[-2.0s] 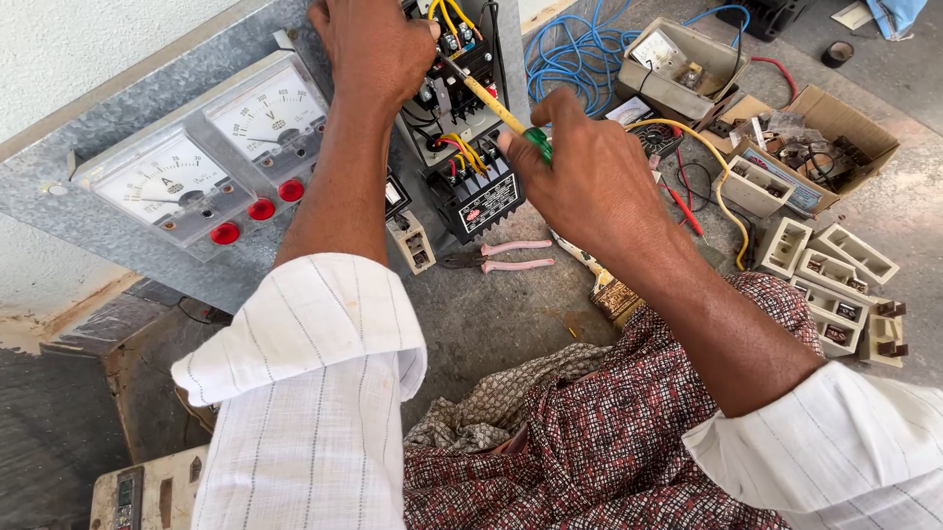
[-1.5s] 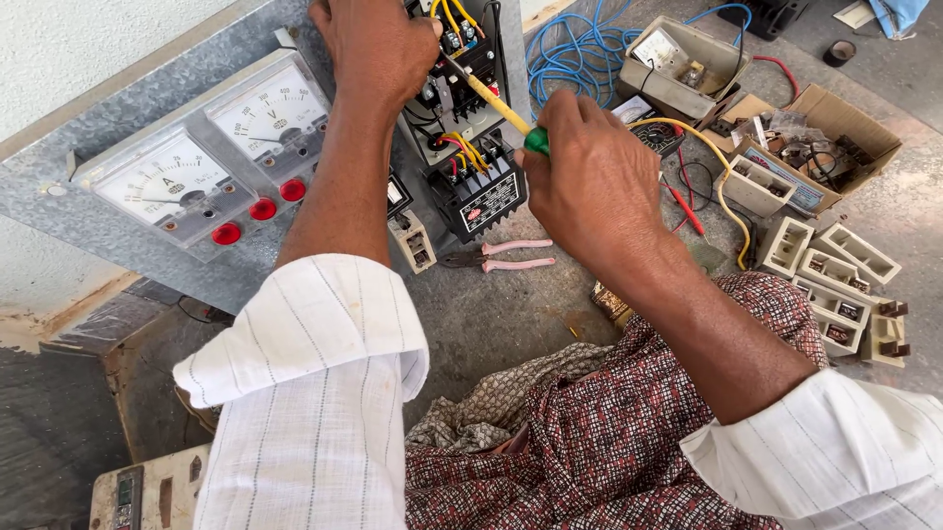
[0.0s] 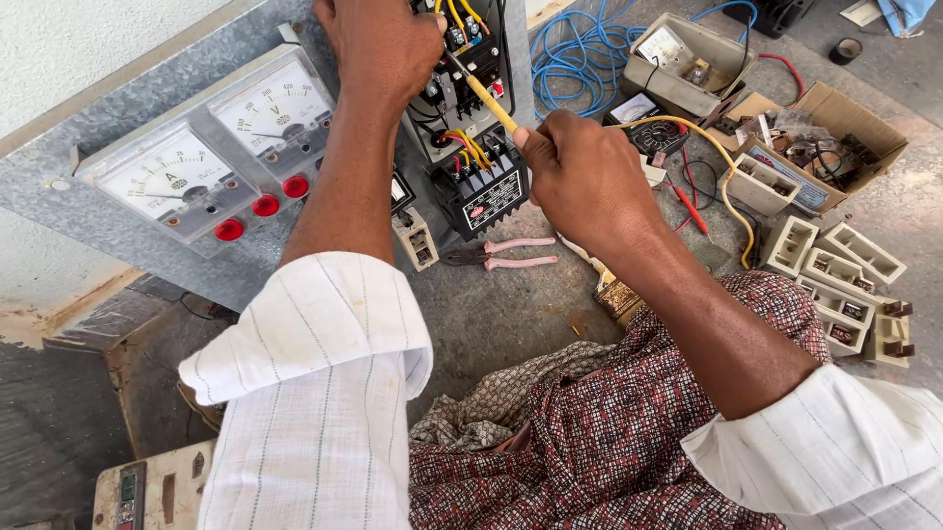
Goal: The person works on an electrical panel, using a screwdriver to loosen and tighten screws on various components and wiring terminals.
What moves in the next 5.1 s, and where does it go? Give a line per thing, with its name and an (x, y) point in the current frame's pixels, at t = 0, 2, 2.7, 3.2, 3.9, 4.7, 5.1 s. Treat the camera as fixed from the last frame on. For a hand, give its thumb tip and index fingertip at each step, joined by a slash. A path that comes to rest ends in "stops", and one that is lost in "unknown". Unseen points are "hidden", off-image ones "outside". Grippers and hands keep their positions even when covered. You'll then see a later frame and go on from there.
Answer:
right hand: (513, 130)/(545, 158) (525, 142)/(561, 130) (515, 141)/(530, 169) (523, 139)/(521, 149) (509, 139)/(525, 147) (514, 133)/(528, 134) (518, 143)/(539, 129)

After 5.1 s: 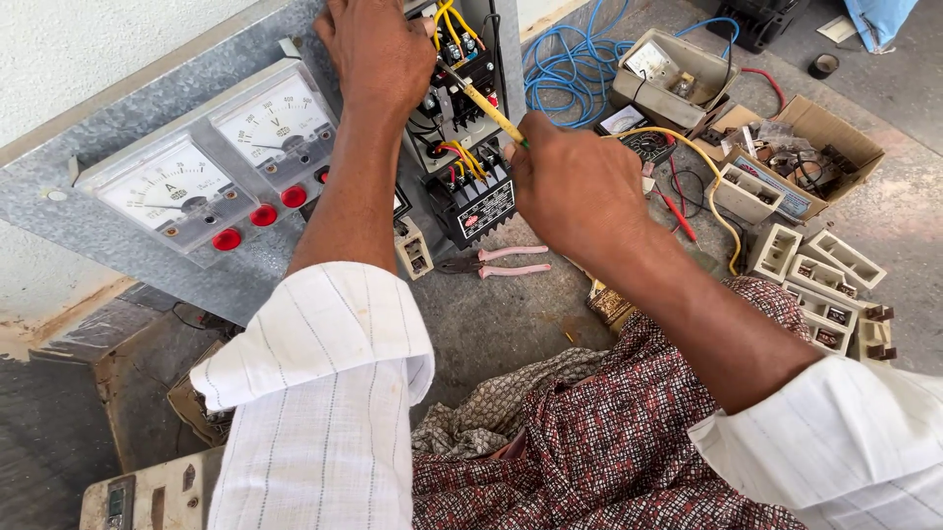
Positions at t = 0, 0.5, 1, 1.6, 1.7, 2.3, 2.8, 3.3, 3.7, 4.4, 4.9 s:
yellow screwdriver with green handle: (498, 118) (494, 121) (491, 127) (494, 122) (495, 126) (503, 87) (495, 76) (498, 113) (500, 122) (498, 129) (506, 123)
left hand: (422, 26)/outside (417, 33)/outside (427, 36)/(410, 4) (427, 37)/outside (427, 37)/outside (427, 43)/outside (414, 49)/(412, 5) (426, 47)/(416, 5) stops
right hand: (512, 150)/(532, 137) (502, 146)/(519, 160) (500, 158)/(516, 159) (502, 145)/(508, 172) (505, 150)/(516, 170) (511, 117)/(530, 125) (510, 114)/(535, 108) (520, 152)/(535, 145) (525, 163)/(531, 145) (521, 166)/(526, 147) (525, 156)/(552, 146)

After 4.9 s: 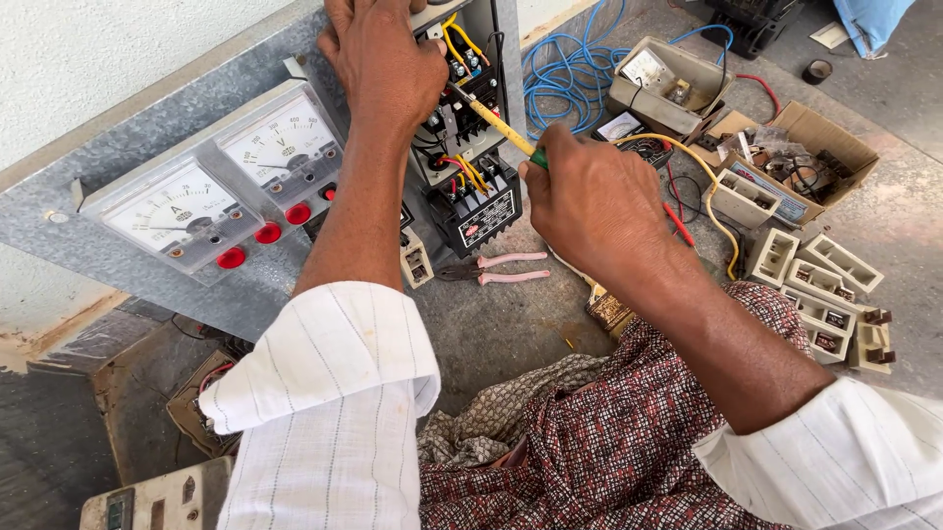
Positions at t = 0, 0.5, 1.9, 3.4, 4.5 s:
left hand: (424, 52)/(418, 11) (426, 53)/(422, 14) (424, 72)/(442, 41) (426, 80)/(454, 45) (431, 81)/(450, 47)
right hand: (528, 166)/(555, 155) (521, 167)/(547, 159) (516, 175)/(530, 191) (523, 182)/(537, 200) (541, 183)/(536, 172)

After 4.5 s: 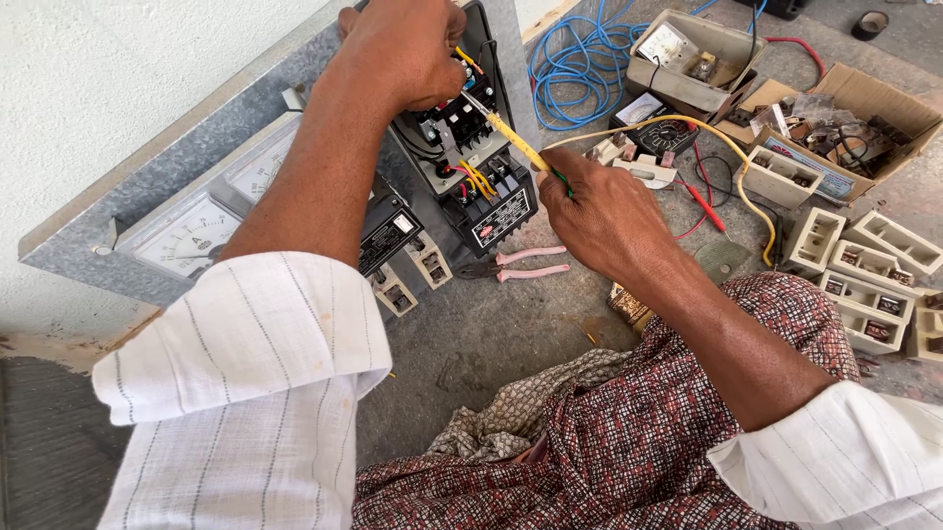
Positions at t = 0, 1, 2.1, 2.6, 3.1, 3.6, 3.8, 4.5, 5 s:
yellow screwdriver with green handle: (519, 143) (521, 139) (519, 140) (518, 136) (511, 136) (505, 130) (500, 125) (508, 130) (509, 130)
left hand: (436, 85)/(453, 48) (434, 63)/(447, 40) (429, 59)/(442, 49) (438, 51)/(427, 4) (432, 58)/(416, 9) (432, 63)/(419, 7) (422, 66)/(416, 0) (425, 70)/(417, 12) (418, 68)/(420, 13)
right hand: (548, 180)/(545, 168) (545, 177)/(546, 168) (545, 179)/(547, 154) (542, 175)/(545, 150) (531, 169)/(531, 135) (532, 157)/(523, 136) (525, 160)/(528, 128) (536, 172)/(564, 141) (530, 166)/(560, 160)

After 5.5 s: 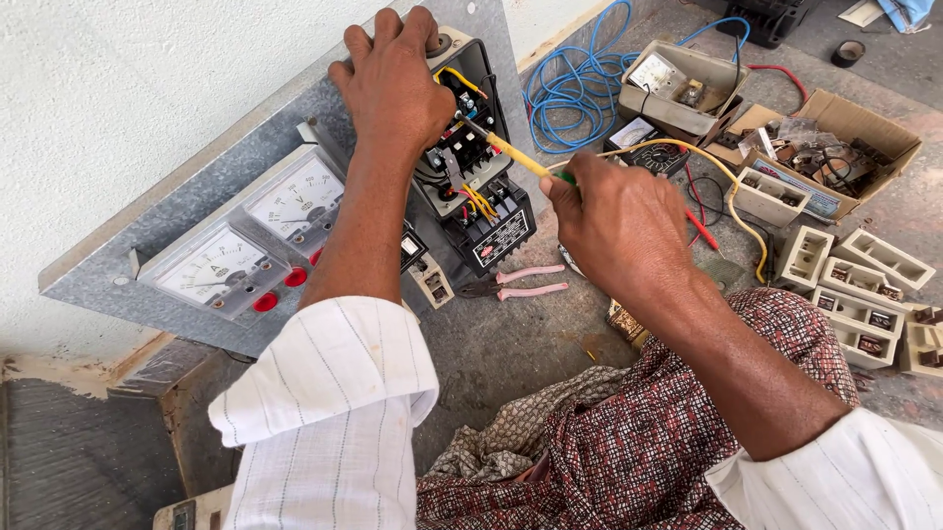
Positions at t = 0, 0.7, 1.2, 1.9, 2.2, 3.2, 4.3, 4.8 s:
right hand: (546, 189)/(575, 191) (537, 195)/(572, 175) (539, 195)/(571, 182) (539, 199)/(564, 188) (546, 182)/(578, 190) (529, 196)/(566, 166) (539, 191)/(572, 187) (535, 205)/(572, 177)

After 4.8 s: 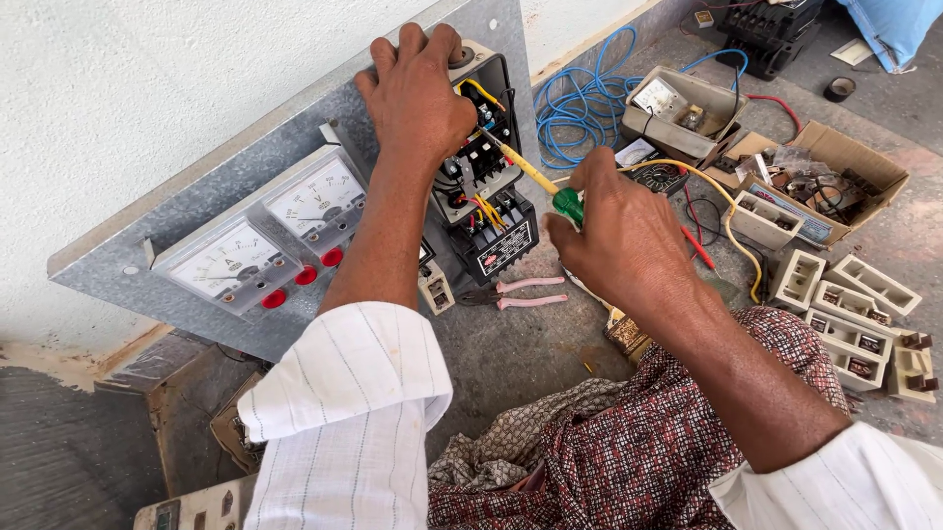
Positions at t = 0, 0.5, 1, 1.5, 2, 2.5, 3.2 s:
right hand: (549, 213)/(585, 188) (555, 204)/(589, 198) (560, 204)/(590, 189) (559, 200)/(592, 196) (558, 201)/(590, 212) (553, 199)/(581, 202) (558, 199)/(594, 211)

